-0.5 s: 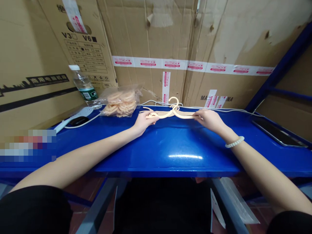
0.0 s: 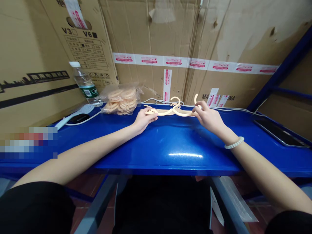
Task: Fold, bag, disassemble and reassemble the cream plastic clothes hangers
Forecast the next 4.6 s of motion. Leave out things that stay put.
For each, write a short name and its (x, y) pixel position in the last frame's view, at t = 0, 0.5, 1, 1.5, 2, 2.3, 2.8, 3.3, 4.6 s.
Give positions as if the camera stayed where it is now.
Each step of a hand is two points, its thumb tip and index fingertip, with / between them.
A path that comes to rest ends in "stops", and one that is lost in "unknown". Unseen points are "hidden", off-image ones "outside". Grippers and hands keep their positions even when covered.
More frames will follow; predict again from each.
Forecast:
cream plastic folding hanger: (174, 110) (174, 110) (174, 121) (174, 126) (174, 127) (173, 125) (171, 127) (172, 128) (170, 129)
left hand: (159, 115)/(155, 111) (159, 116)/(156, 112) (160, 115)/(156, 109) (169, 124)/(166, 116) (172, 125)/(172, 117) (169, 123)/(168, 118) (168, 125)/(166, 121) (163, 129)/(169, 125) (161, 127)/(165, 127)
right hand: (197, 114)/(193, 112) (194, 112)/(196, 107) (191, 113)/(191, 113) (181, 125)/(182, 121) (180, 133)/(172, 125) (179, 132)/(174, 126) (179, 133)/(175, 129) (180, 130)/(174, 127) (180, 133)/(173, 129)

